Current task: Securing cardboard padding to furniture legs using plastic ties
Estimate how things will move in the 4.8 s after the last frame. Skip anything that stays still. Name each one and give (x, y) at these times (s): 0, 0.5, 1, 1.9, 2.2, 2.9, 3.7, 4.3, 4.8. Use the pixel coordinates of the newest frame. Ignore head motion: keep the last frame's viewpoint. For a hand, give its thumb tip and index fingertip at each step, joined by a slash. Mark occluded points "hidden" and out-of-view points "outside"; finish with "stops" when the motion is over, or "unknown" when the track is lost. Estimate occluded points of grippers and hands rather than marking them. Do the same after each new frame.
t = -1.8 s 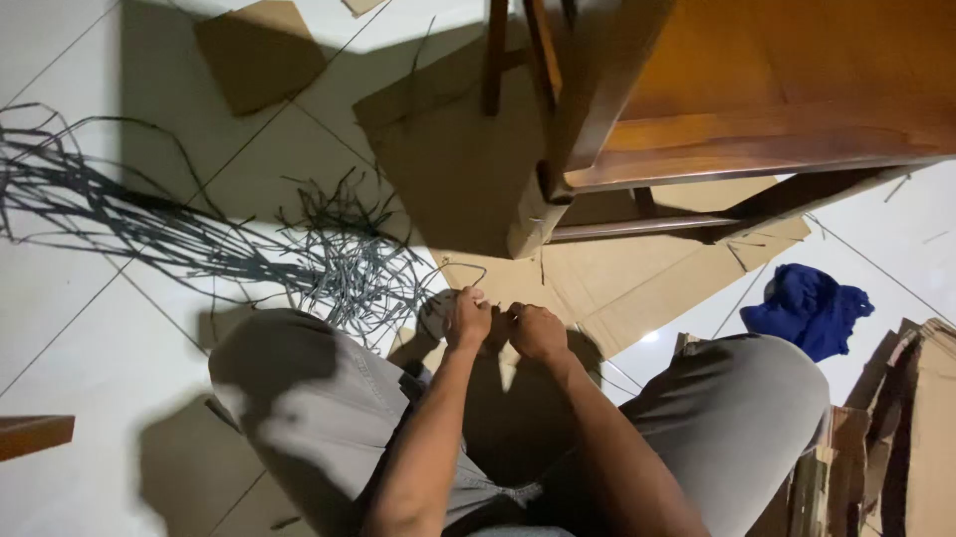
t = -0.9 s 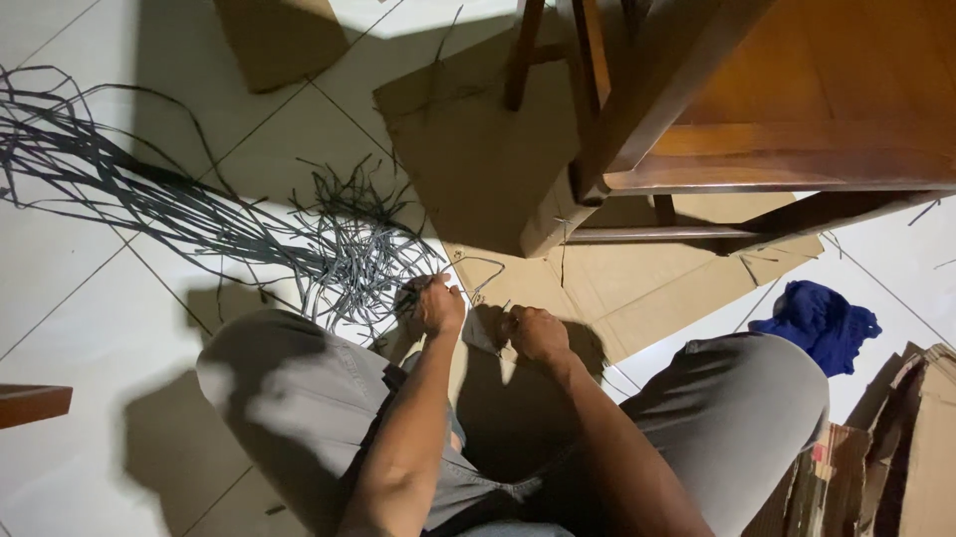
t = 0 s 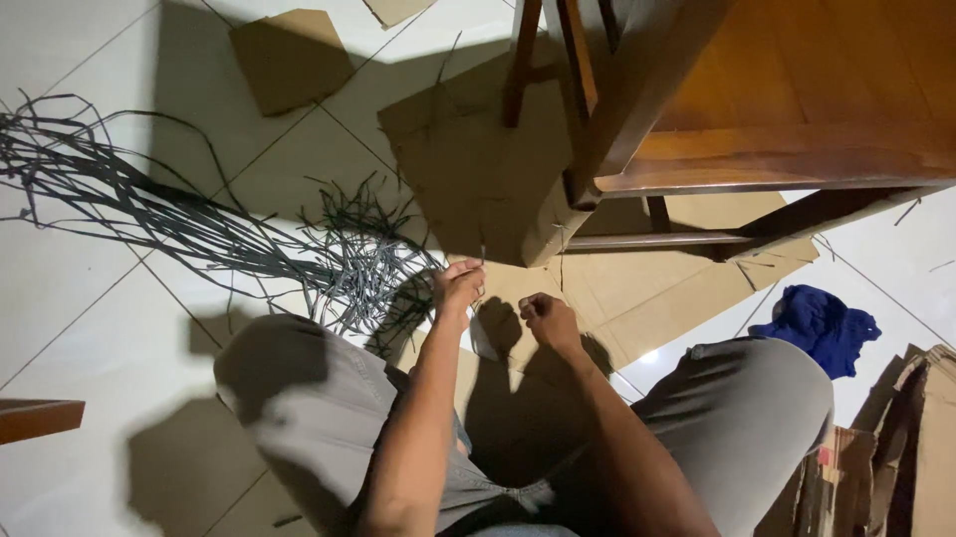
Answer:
thin dark plastic tie: (481, 268) (530, 260) (594, 290) (589, 281) (596, 274) (539, 239) (537, 254) (534, 267) (535, 265)
left hand: (483, 275)/(479, 262) (534, 308)/(530, 299) (540, 262)/(523, 238) (557, 237)/(526, 258) (519, 248)/(508, 257) (505, 225)/(505, 211) (522, 243)/(519, 247) (534, 258)/(533, 260) (539, 265)/(535, 266)
right hand: (526, 309)/(523, 307) (537, 284)/(539, 285) (592, 276)/(590, 285) (585, 271)/(582, 280) (601, 245)/(597, 257) (565, 228)/(568, 230) (557, 252)/(555, 253) (538, 269)/(535, 278) (531, 278)/(529, 287)

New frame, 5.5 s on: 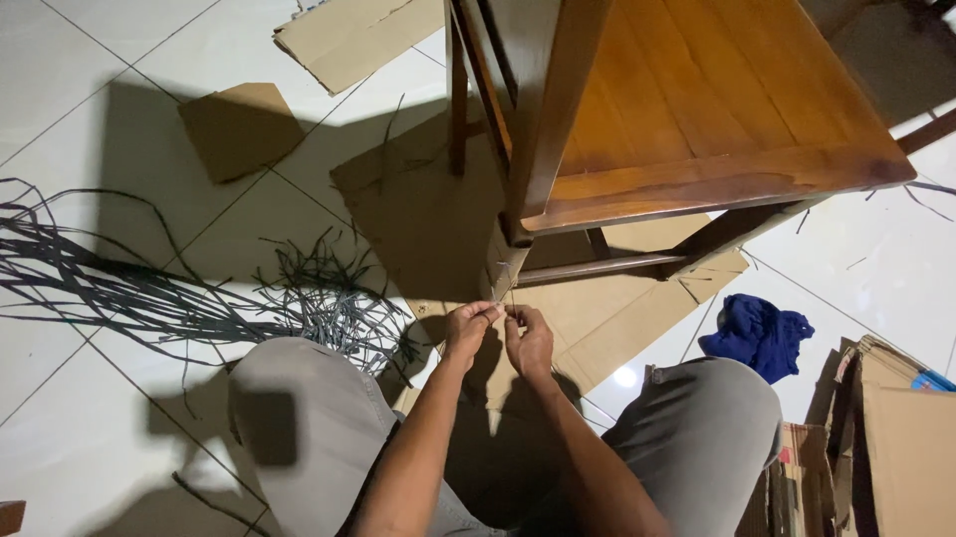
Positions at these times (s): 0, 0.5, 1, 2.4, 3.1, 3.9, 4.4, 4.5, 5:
left hand: (501, 311)/(498, 307) (500, 318)/(501, 315) (494, 319)/(497, 305) (496, 302)/(495, 301) (495, 306)/(490, 306) (472, 290)/(465, 284) (470, 291)/(460, 290) (471, 290)/(465, 287) (485, 292)/(486, 292)

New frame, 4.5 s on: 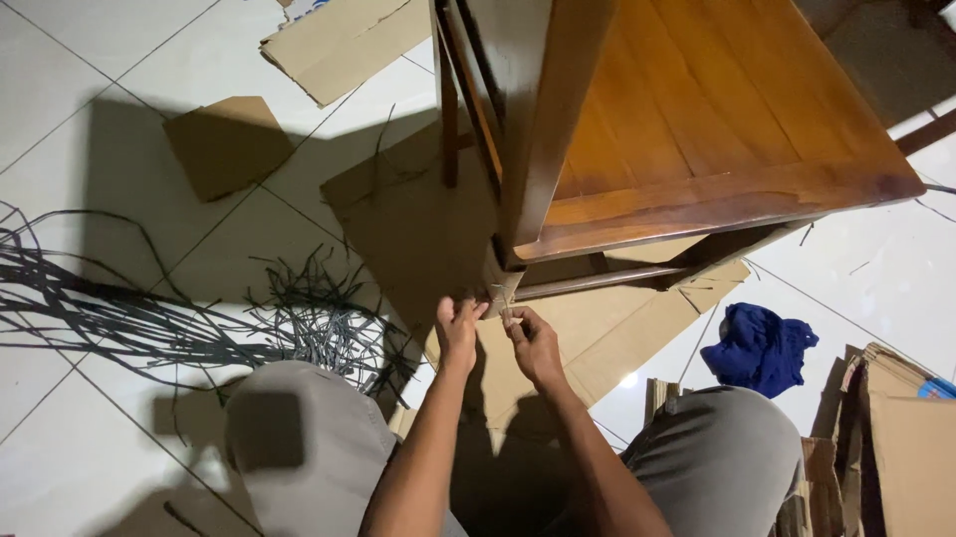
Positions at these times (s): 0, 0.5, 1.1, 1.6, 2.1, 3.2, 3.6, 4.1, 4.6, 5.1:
left hand: (470, 301)/(463, 298) (484, 306)/(485, 305) (489, 311)/(488, 312) (492, 306)/(495, 307) (488, 297)/(488, 297) (492, 300)/(494, 298) (490, 301)/(493, 300) (488, 306)/(492, 299) (488, 300)/(490, 297) (484, 293)/(481, 296)
right hand: (511, 326)/(504, 322) (512, 318)/(506, 317) (497, 309)/(493, 297) (496, 304)/(494, 297) (495, 304)/(494, 296) (500, 302)/(496, 296) (497, 304)/(491, 301) (501, 302)/(497, 300) (500, 302)/(499, 303) (502, 309)/(503, 313)

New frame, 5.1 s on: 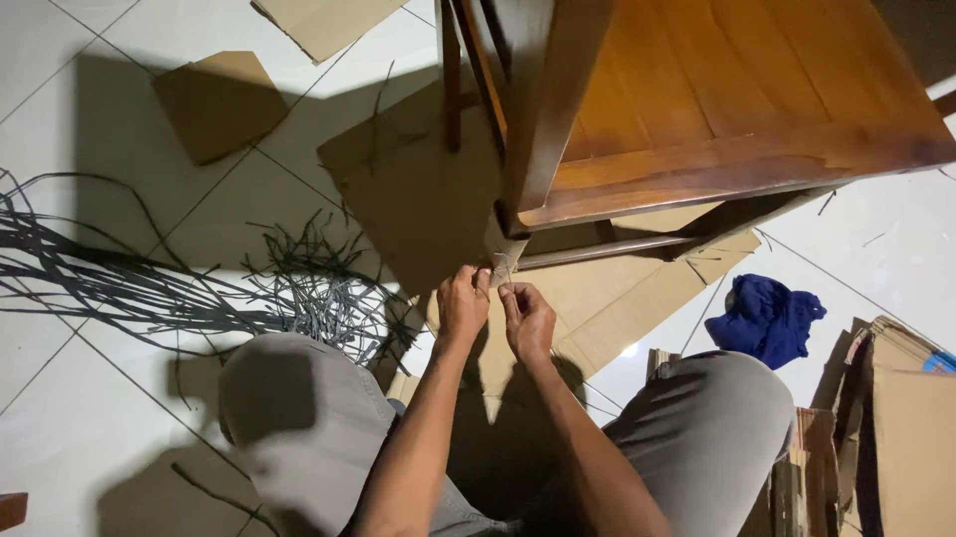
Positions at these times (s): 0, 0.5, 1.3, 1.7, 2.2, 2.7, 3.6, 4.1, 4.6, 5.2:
thin dark plastic tie: hidden hidden hidden hidden hidden (400, 332) (527, 341) (530, 330) (548, 325) (537, 322)
left hand: (483, 274)/(479, 276) (481, 274)/(473, 278) (494, 286)/(495, 280) (479, 311)/(482, 308) (432, 342)/(421, 330) (420, 335)/(420, 322) (501, 360)/(502, 351) (515, 351)/(516, 342) (528, 357)/(528, 347) (466, 295)/(465, 292)
right hand: (501, 292)/(503, 295) (497, 299)/(498, 303) (494, 311)/(495, 318) (487, 352)/(484, 344) (469, 360)/(470, 355) (470, 365)/(473, 360) (555, 313)/(547, 310) (547, 317)/(543, 313) (558, 316)/(551, 311) (540, 296)/(543, 287)

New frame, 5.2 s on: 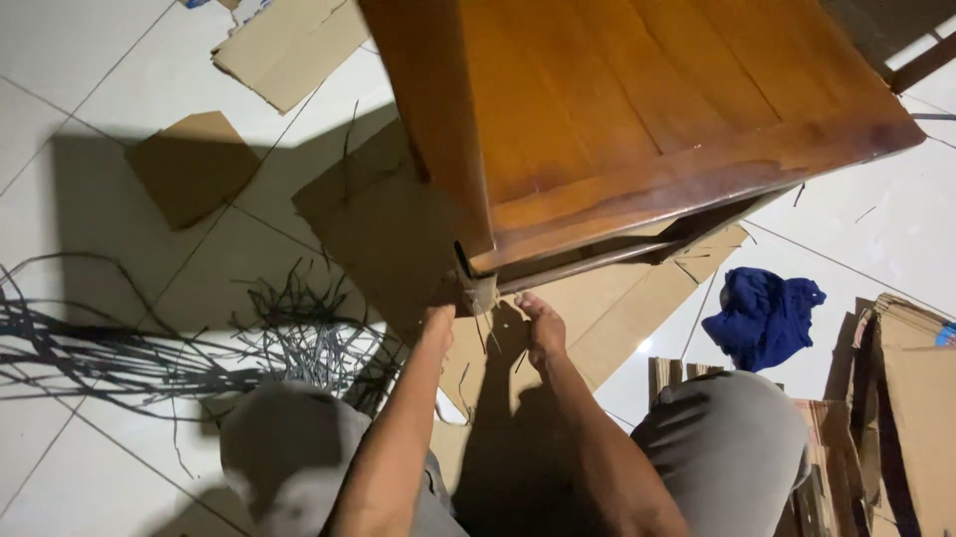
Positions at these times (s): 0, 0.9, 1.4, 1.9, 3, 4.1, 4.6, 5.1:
thin dark plastic tie: (526, 328) (487, 317) (489, 318) (489, 317) (485, 327) stops
left hand: (456, 309)/(456, 306) (453, 318)/(452, 331) (474, 307)/(468, 308) (486, 318)/(479, 313) (480, 341)/(478, 333) (474, 336)/(476, 333) (476, 332)/(475, 330) (479, 325)/(479, 323)
right hand: (525, 302)/(527, 293) (517, 312)/(516, 309) (502, 324)/(498, 326) (494, 327)/(493, 331) (486, 329)/(489, 335) (481, 344)/(483, 341) (485, 343)/(483, 341) (475, 343)/(482, 338)

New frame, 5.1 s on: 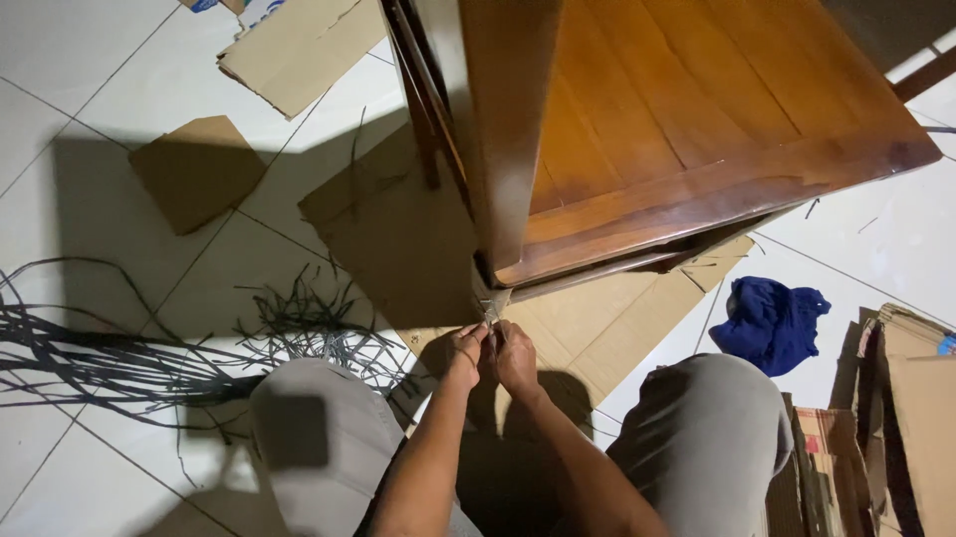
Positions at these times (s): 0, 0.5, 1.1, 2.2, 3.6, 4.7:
left hand: (488, 322)/(488, 321) (490, 326)/(487, 323) (490, 331)/(488, 325) (467, 329)/(470, 331) (490, 321)/(488, 316) (480, 334)/(484, 328)
right hand: (486, 338)/(493, 334) (492, 330)/(497, 329) (494, 340)/(498, 332) (504, 339)/(503, 326) (499, 328)/(498, 329) (494, 317)/(494, 324)

